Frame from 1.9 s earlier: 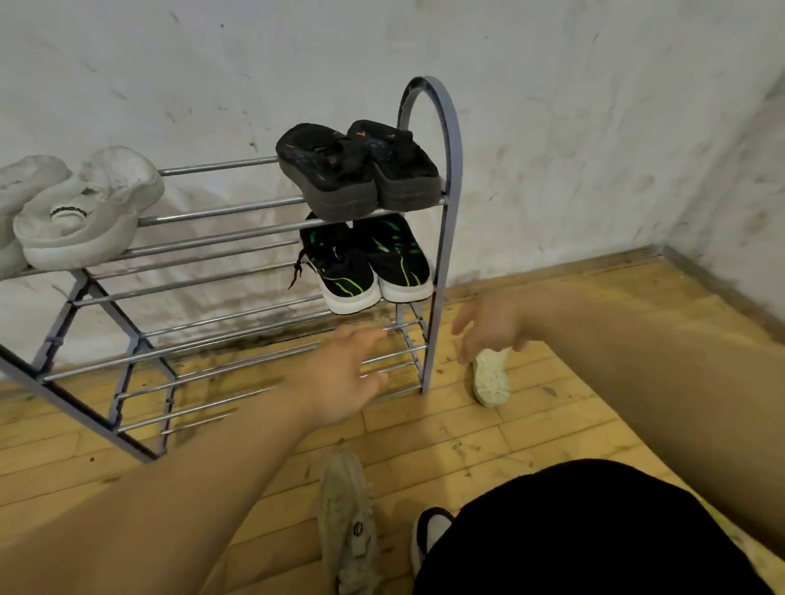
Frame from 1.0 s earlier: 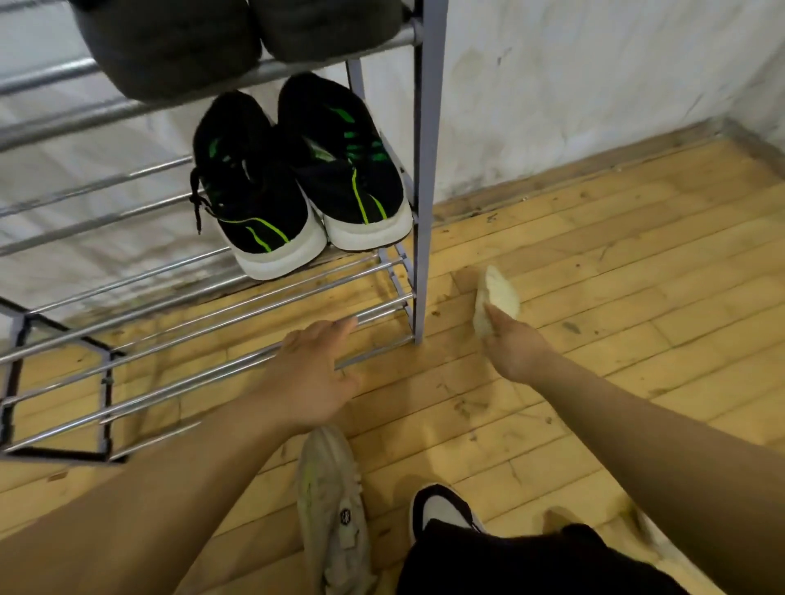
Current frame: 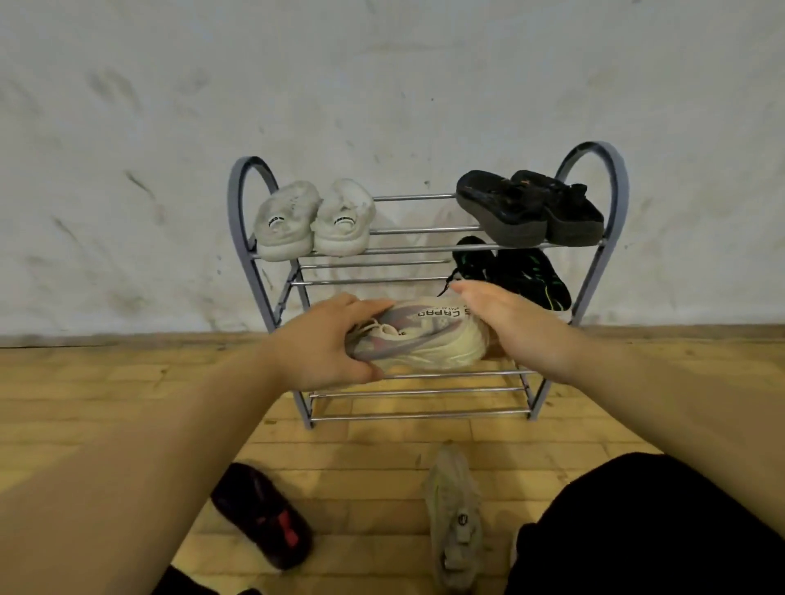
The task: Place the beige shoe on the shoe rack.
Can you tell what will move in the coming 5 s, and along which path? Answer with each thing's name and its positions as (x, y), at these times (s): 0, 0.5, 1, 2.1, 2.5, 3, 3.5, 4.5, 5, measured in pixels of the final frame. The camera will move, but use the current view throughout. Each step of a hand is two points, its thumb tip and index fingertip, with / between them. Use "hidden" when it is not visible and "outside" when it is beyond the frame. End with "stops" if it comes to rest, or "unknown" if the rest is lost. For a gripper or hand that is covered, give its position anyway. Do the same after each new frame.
beige sneaker with purple trim: (415, 339) (511, 329) (732, 462) outside outside (761, 519) (489, 363) (289, 348) (318, 347)
beige sneaker with purple trim: hidden hidden outside outside outside outside (654, 369) (352, 289) (344, 280)
left hand: (383, 375)/(392, 299) (491, 361)/(487, 293) (710, 472)/(717, 405) outside outside (756, 530)/(753, 471) (473, 393)/(468, 329) (274, 357)/(286, 316) (301, 360)/(314, 319)
right hand: (459, 292)/(441, 292) (556, 373)/(541, 287) (774, 530)/(763, 442) outside outside outside (672, 432)/(634, 347) (342, 297)/(365, 267) (347, 346)/(341, 306)

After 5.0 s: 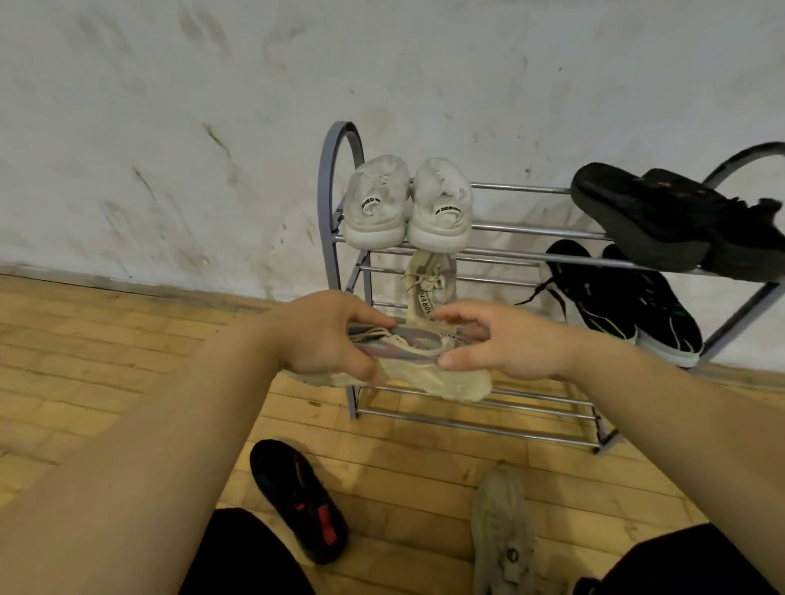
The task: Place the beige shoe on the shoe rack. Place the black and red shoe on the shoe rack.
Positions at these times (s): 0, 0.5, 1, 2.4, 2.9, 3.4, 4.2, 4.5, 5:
beige sneaker with purple trim: (402, 359) (504, 346) (531, 285) (465, 289) (424, 292) stops
beige sneaker with purple trim: (429, 288) (429, 288) (436, 291) (378, 287) stops
black and red shoe: (299, 501) (299, 501) (299, 501) (299, 501) (299, 501) (299, 501) (299, 501) (292, 499) outside
left hand: (384, 374)/(397, 324) (479, 374)/(471, 294) (459, 331)/(429, 278) (383, 315)/(369, 280) (380, 313)/(369, 281) (384, 344)/(373, 300) (259, 495)/(246, 469) (284, 530)/(272, 500) outside
right hand: (438, 365)/(429, 313) (558, 384)/(530, 310) (533, 290)/(551, 272) (452, 322)/(475, 280) (412, 320)/(431, 278) (423, 352)/(434, 296) (303, 489)/(300, 475) (305, 510)/(296, 496) outside

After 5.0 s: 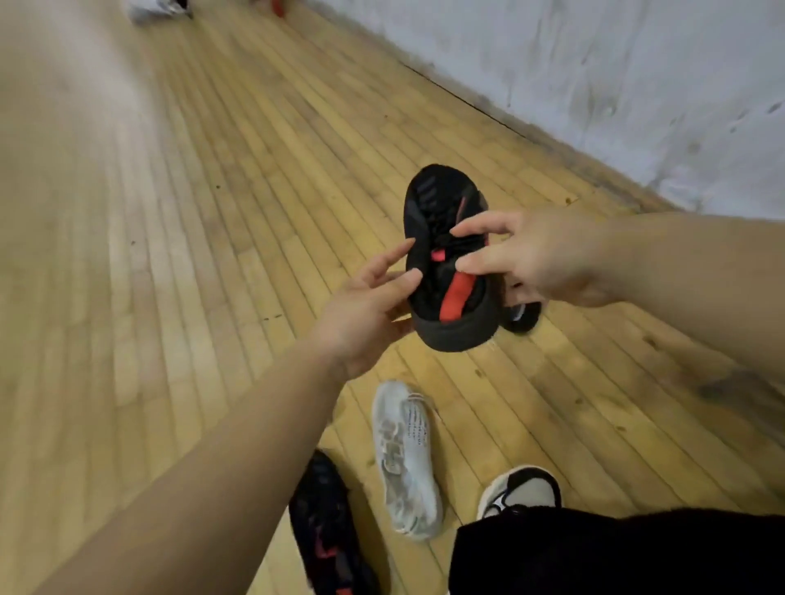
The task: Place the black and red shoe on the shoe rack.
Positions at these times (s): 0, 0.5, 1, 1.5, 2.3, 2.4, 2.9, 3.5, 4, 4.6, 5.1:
black and red shoe: (450, 258) (394, 450) (425, 396) outside outside outside outside outside outside outside outside
black and red shoe: (329, 528) (323, 550) (345, 512) (768, 302) outside outside outside outside outside outside outside
left hand: (419, 280)/(418, 249) (316, 498)/(300, 478) (351, 521)/(326, 480) (682, 288)/(642, 202) outside outside outside outside (781, 444)/outside outside outside
right hand: (456, 262)/(445, 227) (385, 471)/(371, 417) (422, 414)/(405, 366) outside outside outside outside outside outside outside outside

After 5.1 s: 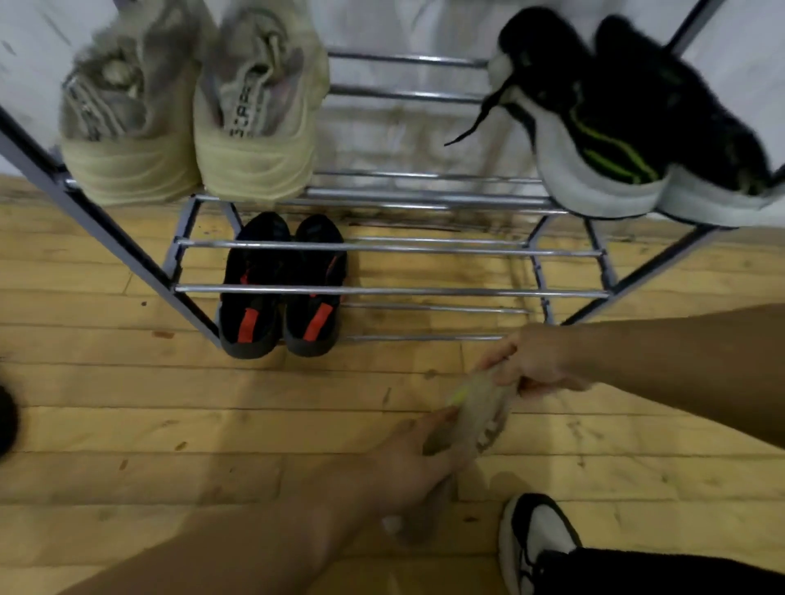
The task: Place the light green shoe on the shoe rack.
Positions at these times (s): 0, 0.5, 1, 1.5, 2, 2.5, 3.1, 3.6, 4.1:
light green shoe: (454, 442) outside outside outside outside outside outside (480, 389) (453, 296)
light green shoe: hidden outside outside outside outside outside (781, 510) (572, 399) (508, 286)
left hand: (481, 447)/(462, 402) outside outside outside outside outside outside (492, 369)/(459, 366) (484, 339)/(436, 302)
right hand: (491, 376)/(476, 371) outside outside outside outside outside (783, 576)/(776, 493) (581, 458)/(580, 386) (485, 338)/(502, 310)

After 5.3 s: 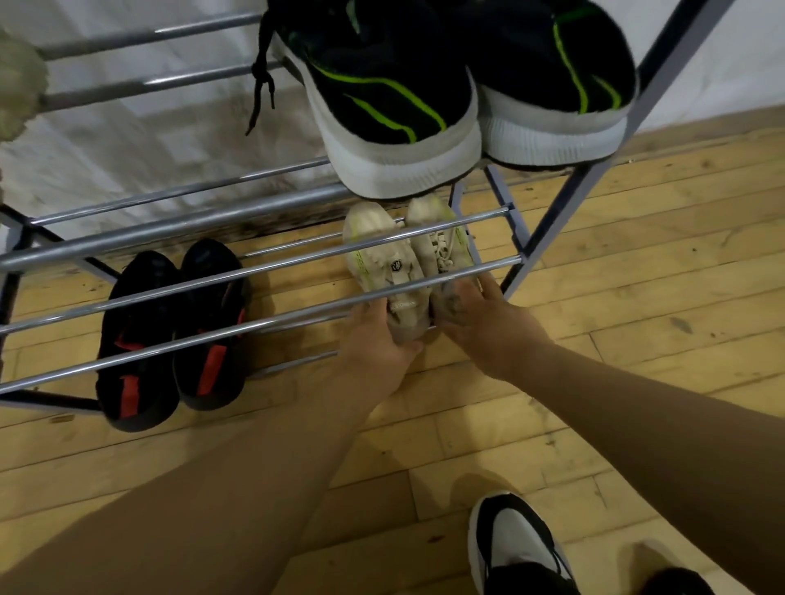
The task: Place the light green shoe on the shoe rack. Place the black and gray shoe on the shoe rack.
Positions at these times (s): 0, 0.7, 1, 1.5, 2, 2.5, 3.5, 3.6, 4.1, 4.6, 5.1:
black and gray mesh shoe: hidden hidden hidden hidden hidden hidden outside outside (62, 592) outside outside
left hand: (424, 337)/(392, 290) (658, 535)/(650, 448) (650, 507)/(645, 409) unknown
right hand: (445, 338)/(436, 295) outside (705, 497)/(683, 484) unknown

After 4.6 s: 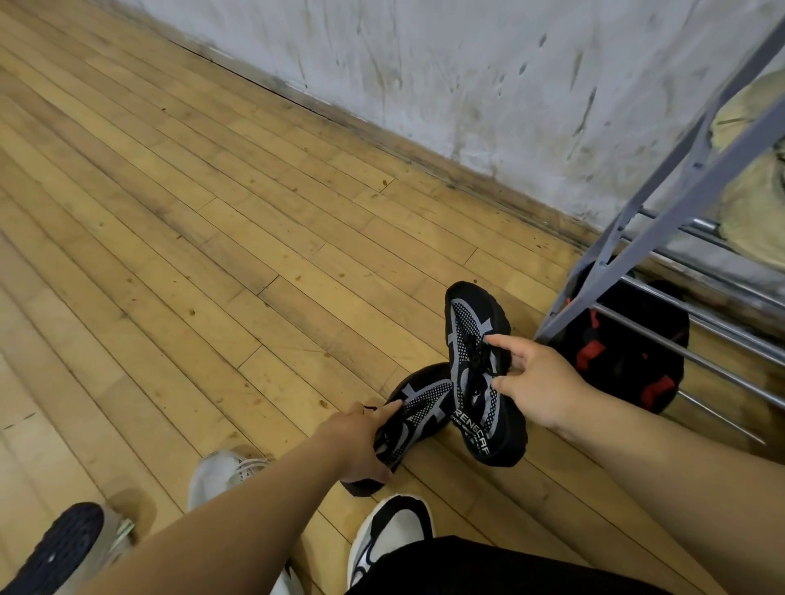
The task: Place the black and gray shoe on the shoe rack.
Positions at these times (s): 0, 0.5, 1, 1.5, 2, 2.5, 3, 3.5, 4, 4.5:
black and gray mesh shoe: (485, 373) (484, 375) hidden hidden hidden outside outside outside outside (735, 322)
black and gray mesh shoe: (399, 423) (374, 370) hidden hidden hidden outside outside (752, 342) (716, 329) (651, 295)
left hand: (396, 479)/(400, 399) (391, 390)/(359, 355) unknown

